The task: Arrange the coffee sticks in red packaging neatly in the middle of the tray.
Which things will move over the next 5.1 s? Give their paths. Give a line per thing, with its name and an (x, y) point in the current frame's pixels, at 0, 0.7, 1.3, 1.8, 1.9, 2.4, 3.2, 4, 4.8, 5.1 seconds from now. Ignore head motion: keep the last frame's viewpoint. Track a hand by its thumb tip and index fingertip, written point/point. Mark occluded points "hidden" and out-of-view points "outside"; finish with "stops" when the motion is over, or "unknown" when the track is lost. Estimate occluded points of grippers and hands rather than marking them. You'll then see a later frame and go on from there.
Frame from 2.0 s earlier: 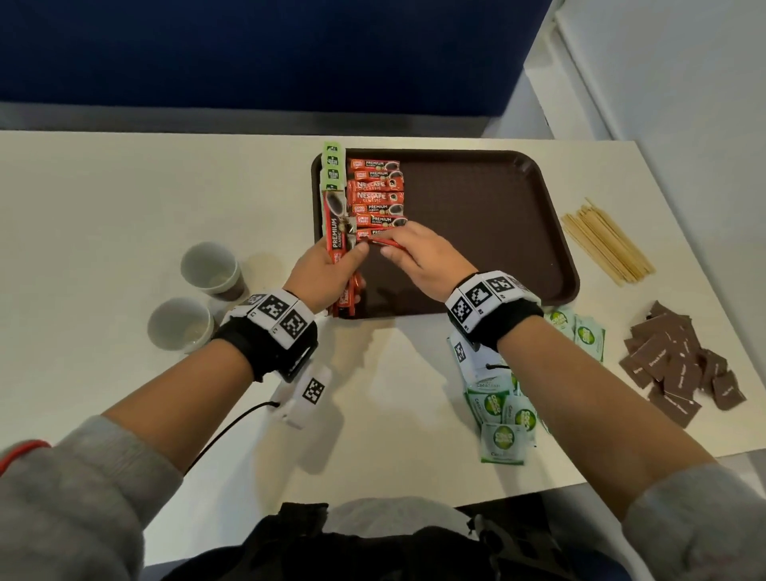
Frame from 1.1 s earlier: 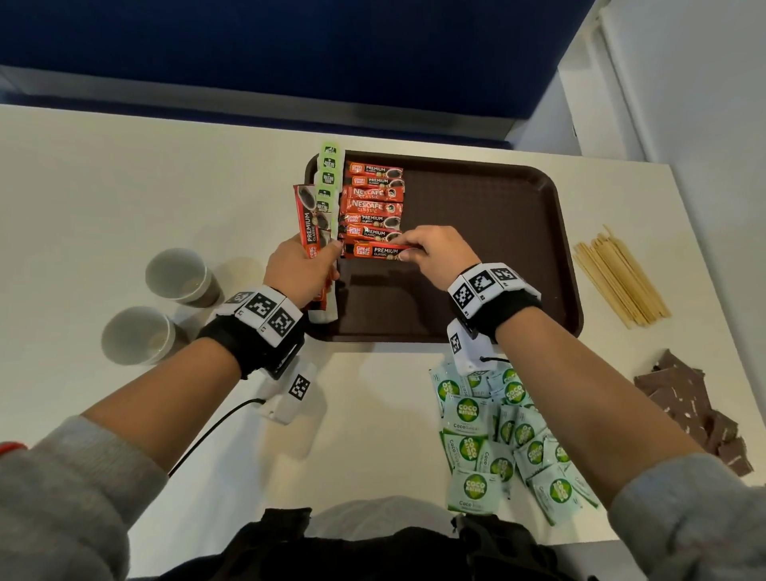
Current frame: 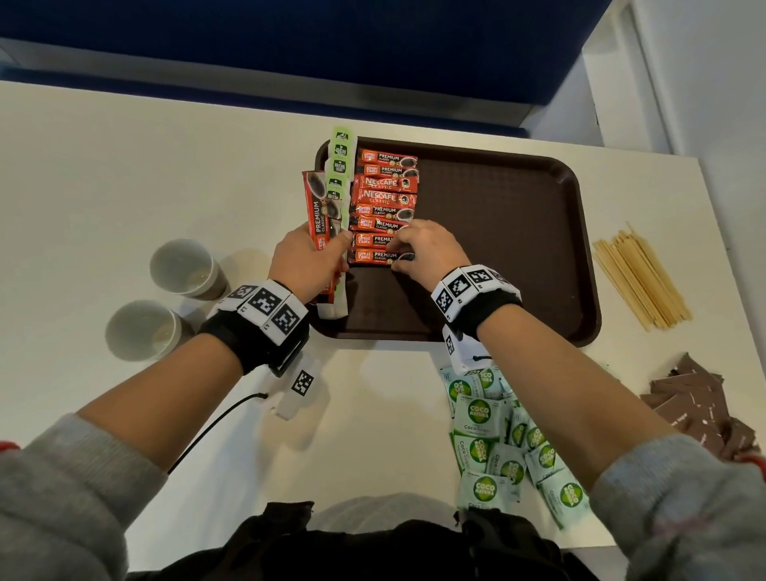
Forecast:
red coffee stick: hidden hidden hidden (382, 259) (381, 269) (384, 276) stops
bunch of red coffee sticks: (322, 220) (325, 223) (347, 241) (336, 232) (331, 230) (324, 228) (326, 228) (347, 246) (341, 243) (336, 244)
left hand: (347, 224)/(343, 233) (349, 225)/(347, 235) (370, 246)/(375, 257) (358, 246)/(351, 243) (351, 243)/(346, 239) (344, 239)/(340, 235) (347, 240)/(342, 236) (371, 260)/(358, 236) (357, 261)/(353, 260) (348, 258)/(352, 258)
right hand: (391, 264)/(390, 247) (392, 259)/(393, 242) (368, 220)/(373, 219) (390, 265)/(385, 252) (395, 272)/(391, 261) (399, 278)/(396, 257) (387, 278)/(385, 261) (358, 247)/(361, 251) (391, 266)/(390, 260) (396, 284)/(393, 275)

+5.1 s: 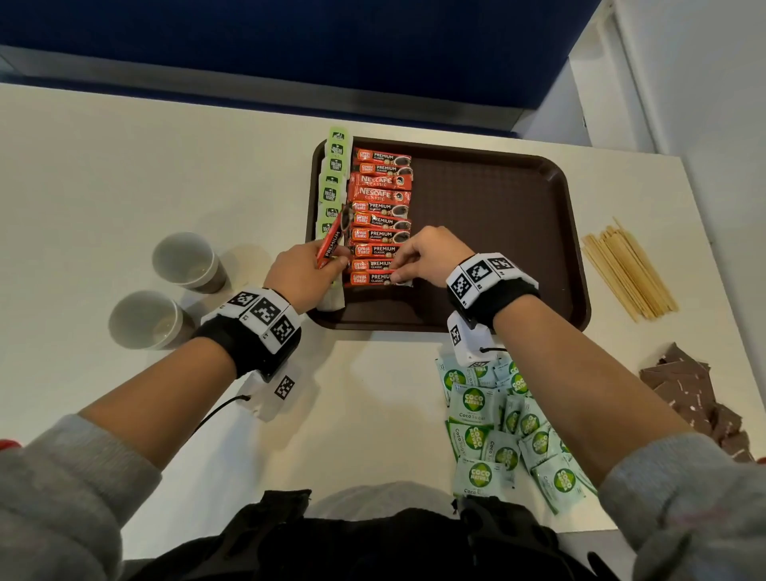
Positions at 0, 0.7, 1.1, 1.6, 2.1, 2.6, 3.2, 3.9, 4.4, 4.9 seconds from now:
red coffee stick: hidden hidden hidden hidden hidden (363, 251) (385, 282) (378, 298) stops
left hand: (345, 251)/(349, 252) (344, 245)/(345, 249) (344, 244)/(345, 247) (344, 246)/(345, 250) (358, 260)/(351, 258) (368, 266)/(349, 257) (353, 255)/(345, 253) (350, 251)/(341, 249) (350, 251)/(341, 249) (343, 251)/(340, 249)
right hand: (391, 277)/(389, 269) (389, 286)/(388, 273) (387, 277)/(391, 262) (403, 258)/(407, 244) (375, 249)/(387, 216) (373, 252)/(382, 241) (402, 280)/(398, 270) (386, 300)/(385, 285) (385, 298)/(382, 285) (399, 268)/(403, 260)

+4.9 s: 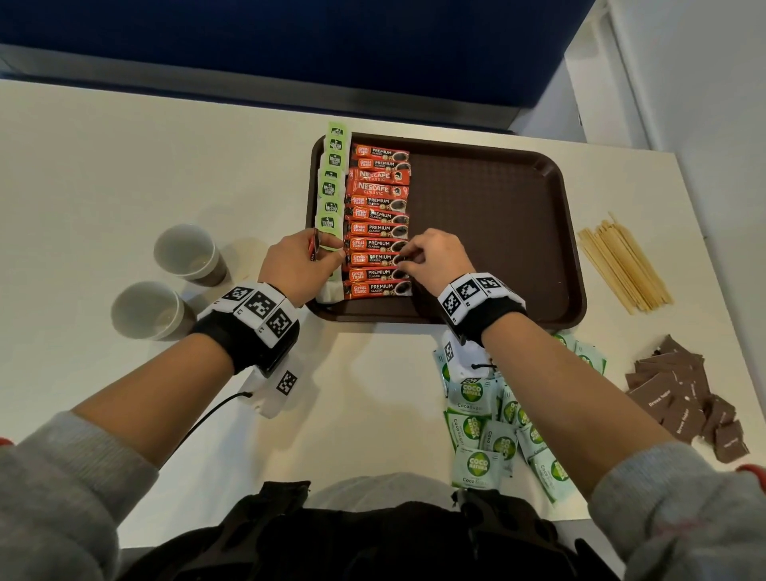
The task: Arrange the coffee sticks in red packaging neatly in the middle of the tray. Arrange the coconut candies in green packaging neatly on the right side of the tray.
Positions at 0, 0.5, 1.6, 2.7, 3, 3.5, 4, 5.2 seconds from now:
red coffee stick: (315, 246) (315, 246) (364, 257) (381, 302) stops
bunch of green candy packets: (478, 391) (478, 391) (478, 391) (478, 391) (478, 391) (478, 391) (478, 391) (498, 376)
left hand: (342, 243)/(339, 242) (342, 244)/(339, 242) (359, 272)/(352, 252) (369, 301)/(370, 291) (365, 264)/(363, 247) (374, 251)/(364, 226) (391, 273)/(385, 248) (478, 389)/(472, 330)
right hand: (397, 261)/(402, 253) (393, 263)/(397, 254) (387, 245)/(381, 236) (399, 297)/(405, 291) (398, 248)/(406, 238) (394, 239)/(402, 220) (418, 262)/(420, 249) (504, 403)/(502, 338)

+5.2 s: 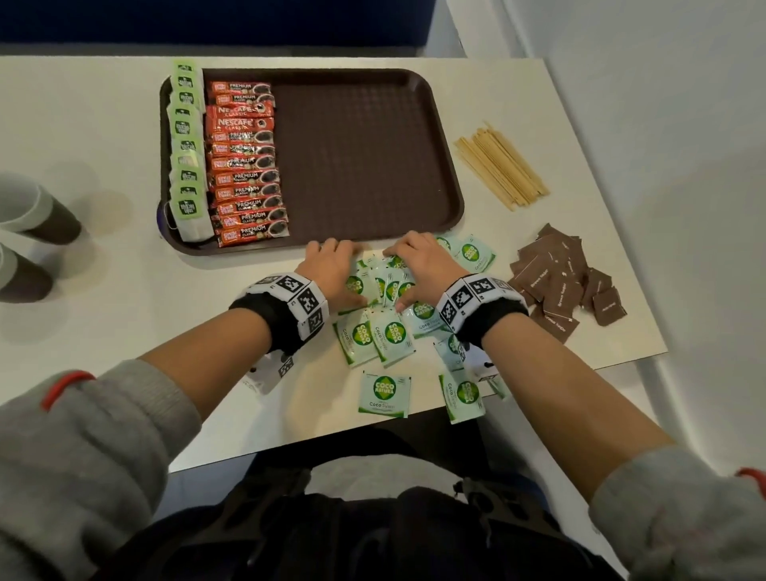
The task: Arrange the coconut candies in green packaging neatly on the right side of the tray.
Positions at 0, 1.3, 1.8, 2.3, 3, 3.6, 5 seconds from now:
bunch of green candy packets: (385, 285) (324, 189) (279, 170) (259, 153) (264, 115) (262, 110) (235, 106)
left hand: (367, 300)/(356, 247) (293, 197)/(305, 174) (256, 148)/(264, 128) (230, 134)/(232, 111) (251, 109)/(227, 79) (267, 116)/(243, 96) (238, 102)/(213, 82)
right hand: (394, 309)/(387, 250) (324, 204)/(338, 178) (260, 171)/(290, 134) (262, 126)/(289, 124) (271, 74)/(291, 69) (271, 58)/(287, 59) (304, 117)/(315, 94)

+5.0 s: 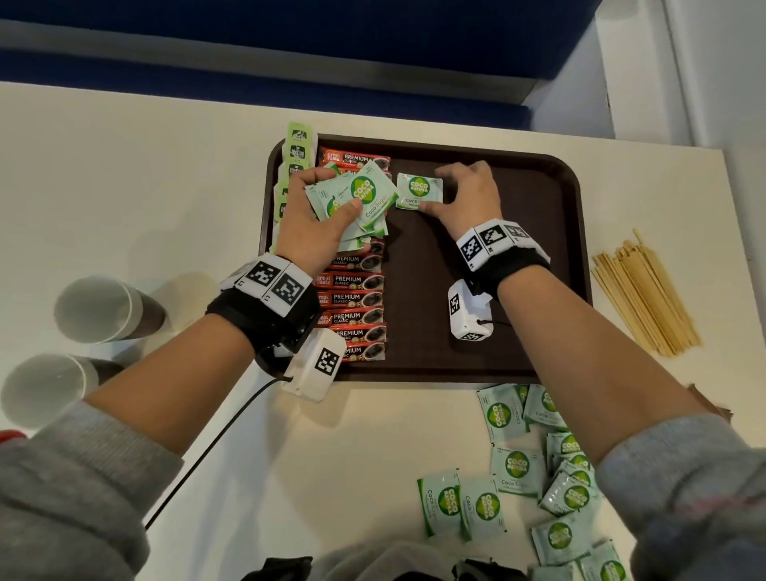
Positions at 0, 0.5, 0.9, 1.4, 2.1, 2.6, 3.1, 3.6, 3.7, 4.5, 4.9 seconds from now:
bunch of green candy packets: (353, 204) (354, 203) (355, 205) (357, 207) (344, 213) stops
green coconut candy packet: (419, 192) (413, 173) (411, 173) stops
green coconut candy packet: (369, 193) (368, 190) (370, 192) (377, 198) (429, 182) (417, 184) (412, 187) (412, 187) stops
green coconut candy packet: hidden hidden hidden hidden hidden hidden hidden hidden hidden (375, 211) (391, 208)
left hand: (358, 202)/(335, 178) (356, 202)/(332, 178) (358, 202)/(335, 179) (364, 207)/(338, 182) (357, 212)/(328, 185) (357, 212)/(329, 185) (357, 211)/(328, 184) (357, 213)/(329, 187) (359, 213)/(332, 187) (386, 244)/(346, 196) (372, 226)/(339, 190)
right hand: (421, 203)/(437, 173) (418, 187)/(425, 160) (418, 188)/(424, 162) (389, 168)/(394, 176) (438, 179)/(448, 174) (430, 184)/(439, 172) (427, 184)/(437, 171) (431, 181)/(440, 170) (432, 171)/(442, 166) (380, 191)/(392, 187) (398, 192)/(391, 173)

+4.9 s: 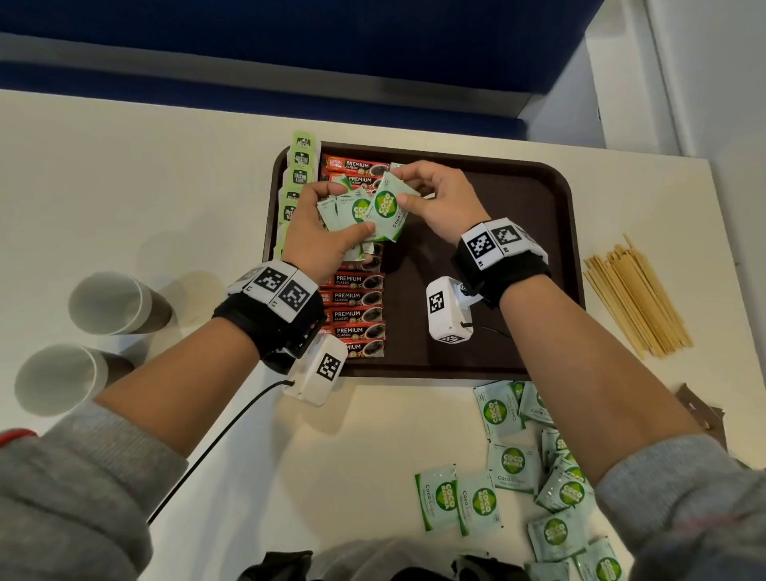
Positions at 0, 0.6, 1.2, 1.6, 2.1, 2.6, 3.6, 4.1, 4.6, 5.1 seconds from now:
green coconut candy packet: (390, 207) (415, 194) (419, 198) (415, 201) (411, 202) stops
green coconut candy packet: hidden hidden hidden hidden hidden (371, 212) (418, 215) (415, 215) stops
left hand: (372, 227)/(341, 193) (362, 219)/(332, 188) (362, 221)/(332, 190) (363, 221)/(332, 191) (362, 221)/(333, 192) (374, 222)/(342, 193) (357, 215)/(334, 197) stops
right hand: (397, 195)/(390, 178) (426, 197)/(434, 189) (432, 202)/(440, 185) (429, 203)/(435, 184) (427, 203)/(435, 187) (388, 188)/(394, 197) (431, 205)/(434, 199) (428, 209)/(436, 203) stops

